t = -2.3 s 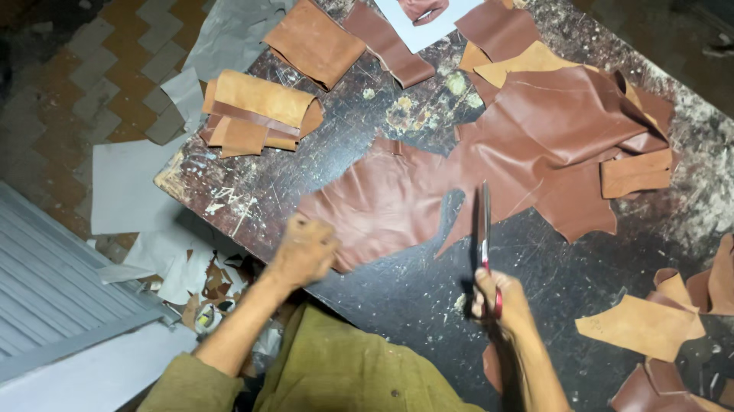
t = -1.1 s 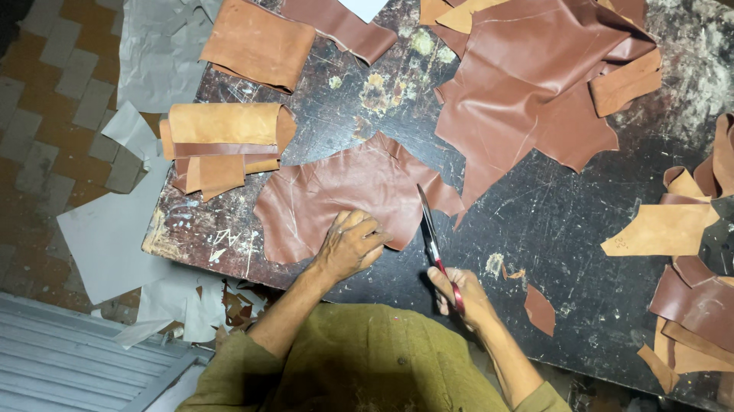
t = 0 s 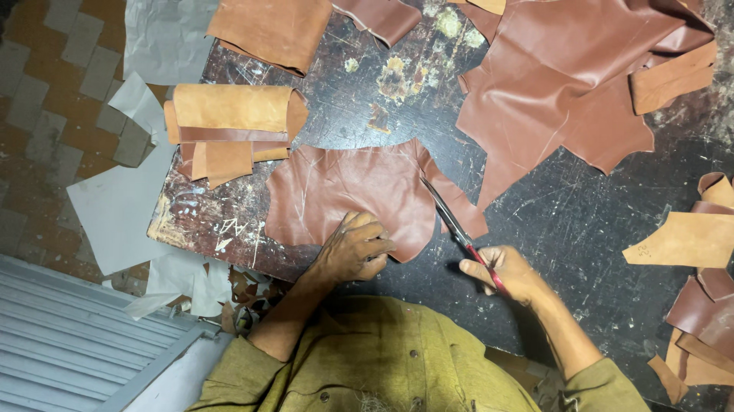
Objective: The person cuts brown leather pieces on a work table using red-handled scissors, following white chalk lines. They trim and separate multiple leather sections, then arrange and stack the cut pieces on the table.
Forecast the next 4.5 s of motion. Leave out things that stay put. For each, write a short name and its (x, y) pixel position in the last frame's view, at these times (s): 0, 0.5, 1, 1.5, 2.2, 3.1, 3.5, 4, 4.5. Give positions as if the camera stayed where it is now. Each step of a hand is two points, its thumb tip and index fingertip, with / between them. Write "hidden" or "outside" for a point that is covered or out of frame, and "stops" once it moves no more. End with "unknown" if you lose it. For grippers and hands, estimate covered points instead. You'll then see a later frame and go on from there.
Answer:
red-handled scissors: (461, 236) (448, 214) (449, 209) (523, 297) (497, 344) (465, 313) (462, 301) (463, 304) (439, 295)
rounded brown leather panel: (353, 195) (352, 191) (357, 192) (413, 221) (412, 247) (392, 240) (394, 245) (392, 253) (369, 231)
left hand: (382, 258)/(390, 248) (380, 255)/(388, 247) (387, 259)/(394, 254) (432, 303)/(426, 275) (439, 312)/(447, 306) (420, 309)/(430, 299) (422, 316)/(432, 306) (394, 323)/(402, 311) (403, 269)/(406, 261)
right hand: (459, 264)/(472, 277) (446, 239)/(464, 256) (447, 239)/(470, 253) (508, 324)/(508, 337) (500, 370)/(507, 390) (456, 332)/(471, 354) (448, 319)/(466, 340) (458, 326)/(467, 348) (433, 319)/(443, 340)

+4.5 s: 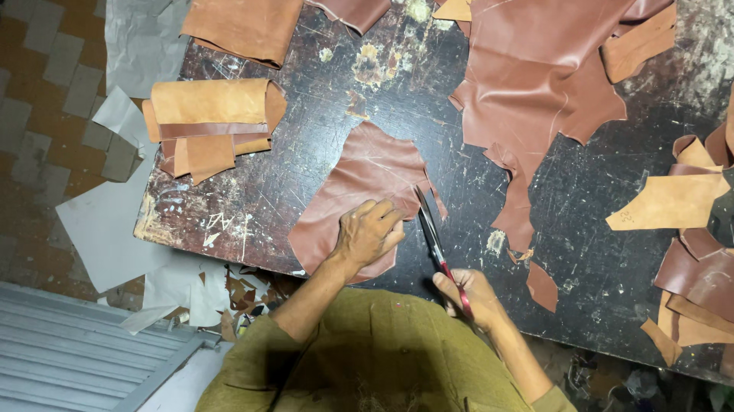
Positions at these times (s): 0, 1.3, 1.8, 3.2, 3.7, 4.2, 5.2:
red-handled scissors: (439, 254) (429, 251) (438, 244) (413, 157) (387, 139) (453, 207) outside
rounded brown leather panel: (365, 192) (362, 208) (364, 208) (345, 202) (339, 198) (360, 205) (251, 136)
left hand: (401, 227)/(404, 218) (389, 253)/(400, 250) (391, 252)/(398, 246) (376, 193)/(372, 155) (370, 185)/(361, 147) (351, 172)/(347, 168) (588, 320)/(611, 266)
right hand: (435, 277)/(446, 297) (437, 288)/(445, 305) (441, 283)/(451, 304) (448, 220)/(469, 220) (432, 211)/(454, 206) (456, 246)/(475, 256) (617, 334)/(611, 355)

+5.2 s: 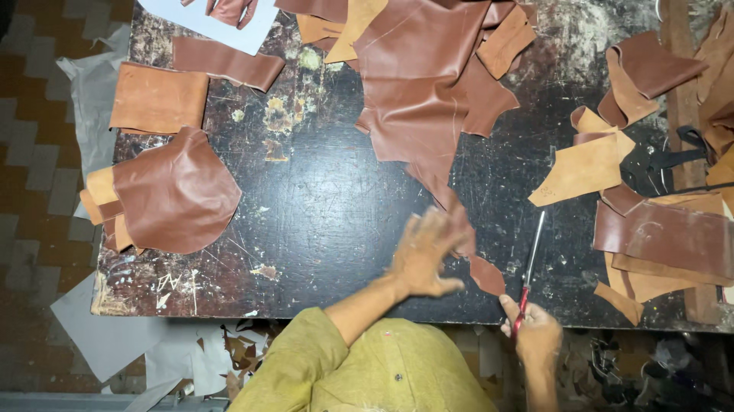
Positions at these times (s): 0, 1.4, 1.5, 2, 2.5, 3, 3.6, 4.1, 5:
red-handled scissors: (528, 280) (630, 232) (657, 227) (518, 108) (518, 108) (518, 108) (518, 108) (518, 108) (632, 276)
large brown leather sheet: (422, 80) (397, 171) (392, 184) (362, 198) (339, 198) (367, 190) (352, 179) (370, 170) (419, 174)
folded brown and tan leather scrap: hidden (475, 111) (475, 111) (475, 111) (488, 88) (592, 59) stops
left hand: (458, 288)/(464, 234) (332, 268)/(333, 267) (321, 263)/(322, 267) (300, 282)/(274, 273) (270, 261)/(241, 250) (294, 206)/(291, 197) (297, 139)/(284, 105) (435, 283)/(433, 269) (469, 270)/(468, 259)
right hand: (502, 297)/(506, 318) (547, 222)/(559, 231) (581, 222)/(587, 234) (485, 196)/(489, 183) (459, 104)/(462, 92) (471, 191)/(481, 183) (443, 270)/(441, 275) (565, 256)/(575, 272) (579, 283)/(575, 293)

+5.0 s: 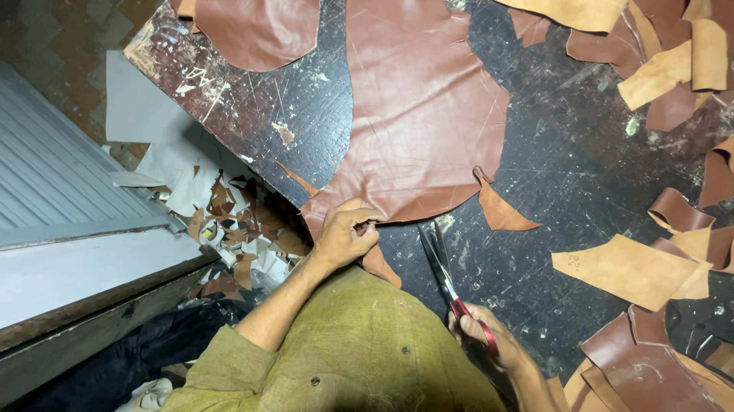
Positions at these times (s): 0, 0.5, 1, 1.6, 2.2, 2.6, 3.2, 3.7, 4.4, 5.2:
red-handled scissors: (451, 291) (397, 236) (383, 212) (365, 173) (353, 128) (345, 101) (329, 58) (466, 192) (455, 283) (461, 256)
large brown leather sheet: (419, 120) (395, 125) (383, 119) (372, 96) (366, 74) (360, 70) (356, 68) (316, 176) (312, 194) (296, 86)
triangular tan leather scrap: (502, 211) (502, 211) (502, 211) (502, 211) (502, 211) (502, 211) (502, 211) (466, 164) (493, 196) (493, 196)
broad pointed brown leather offcut: hidden hidden hidden hidden hidden hidden hidden (479, 113) (538, 151) (538, 151)
left hand: (374, 228)/(381, 218) (352, 232)/(362, 223) (343, 229)/(353, 221) (334, 218)/(343, 212) (326, 203)/(332, 196) (321, 197)/(329, 190) (314, 190)/(324, 181) (274, 141)/(270, 123) (333, 140)/(351, 104) (282, 123)/(295, 65)
right hand: (463, 322)/(456, 331) (417, 273)/(423, 289) (402, 245)/(412, 266) (372, 200)/(383, 219) (348, 147)/(364, 168) (334, 108)/(347, 132) (308, 53)/(327, 85) (448, 192)/(436, 211) (418, 298)/(420, 311) (383, 127)/(393, 124)

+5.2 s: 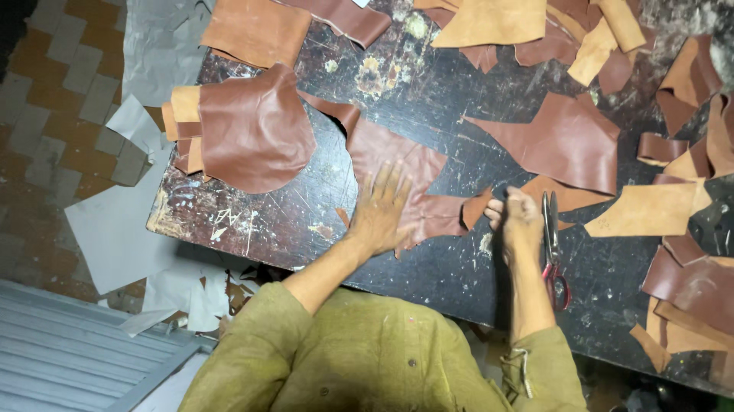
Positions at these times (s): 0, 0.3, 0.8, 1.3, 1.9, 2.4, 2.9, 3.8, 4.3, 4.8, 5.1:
red-handled scissors: (553, 254) (553, 254) (553, 254) (553, 254) (552, 240) (537, 263) (457, 250) (412, 209) (410, 208) (405, 287) (419, 335)
large brown leather sheet: (401, 189) (405, 178) (410, 178) (407, 142) (414, 165) (418, 173) (414, 181) (394, 174) (400, 175) (404, 183) (403, 188)
left hand: (415, 227)/(407, 175) (416, 198)/(413, 152) (409, 144)/(407, 125) (414, 93)/(411, 92) (439, 274)/(451, 231) (427, 232)/(434, 226) (400, 215)/(405, 203) (378, 203)/(381, 169) (382, 171)/(395, 139) (382, 177)/(396, 145) (369, 182)/(383, 154)
right hand: (506, 194)/(504, 186) (436, 229)/(440, 212) (428, 235)/(426, 218) (383, 222)/(387, 180) (554, 261)/(568, 251) (530, 294)/(529, 295) (451, 267)/(455, 281) (393, 217)/(398, 235) (389, 215)/(396, 237) (387, 296)/(399, 318) (413, 356)/(420, 375)

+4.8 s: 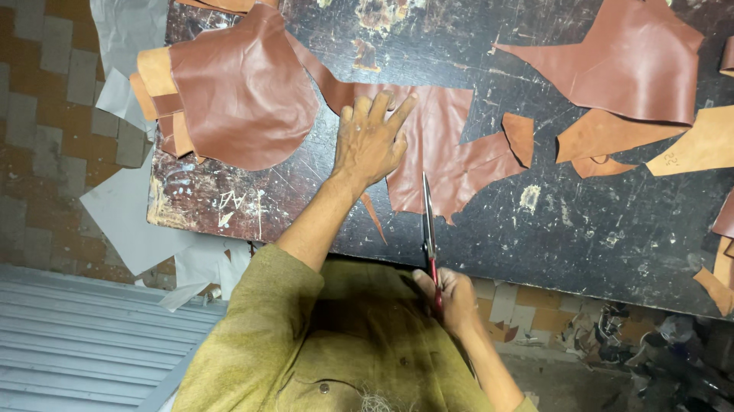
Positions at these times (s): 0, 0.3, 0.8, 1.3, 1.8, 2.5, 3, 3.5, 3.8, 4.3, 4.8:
red-handled scissors: (430, 250) (449, 296) (440, 265) (400, 229) (398, 222) (393, 177) (380, 150) (467, 272) (450, 239) (449, 217) (452, 199)
large brown leather sheet: (427, 143) (427, 151) (422, 153) (421, 144) (418, 147) (411, 145) (423, 129) (424, 128) (419, 140) (411, 143) (409, 145)
thin tapered brown leather strip: hidden hidden hidden hidden hidden hidden (340, 105) (324, 182) stops
left hand: (399, 138)/(413, 95) (383, 148)/(398, 110) (373, 217)/(378, 203) (374, 168)/(377, 153) (373, 164)/(377, 154) (363, 153)/(365, 144) (359, 167)/(358, 160) (405, 194)/(414, 183) (403, 208)/(415, 197) (398, 211)/(409, 202) (394, 208)/(407, 199)
right hand: (416, 273)/(431, 296) (449, 331)/(458, 349) (453, 296)/(449, 312) (410, 249)/(391, 276) (405, 245)/(392, 272) (378, 195)/(381, 222) (369, 173)/(379, 193) (465, 293)/(464, 315) (441, 260)/(441, 281) (433, 238)/(434, 263) (435, 220)/(440, 247)

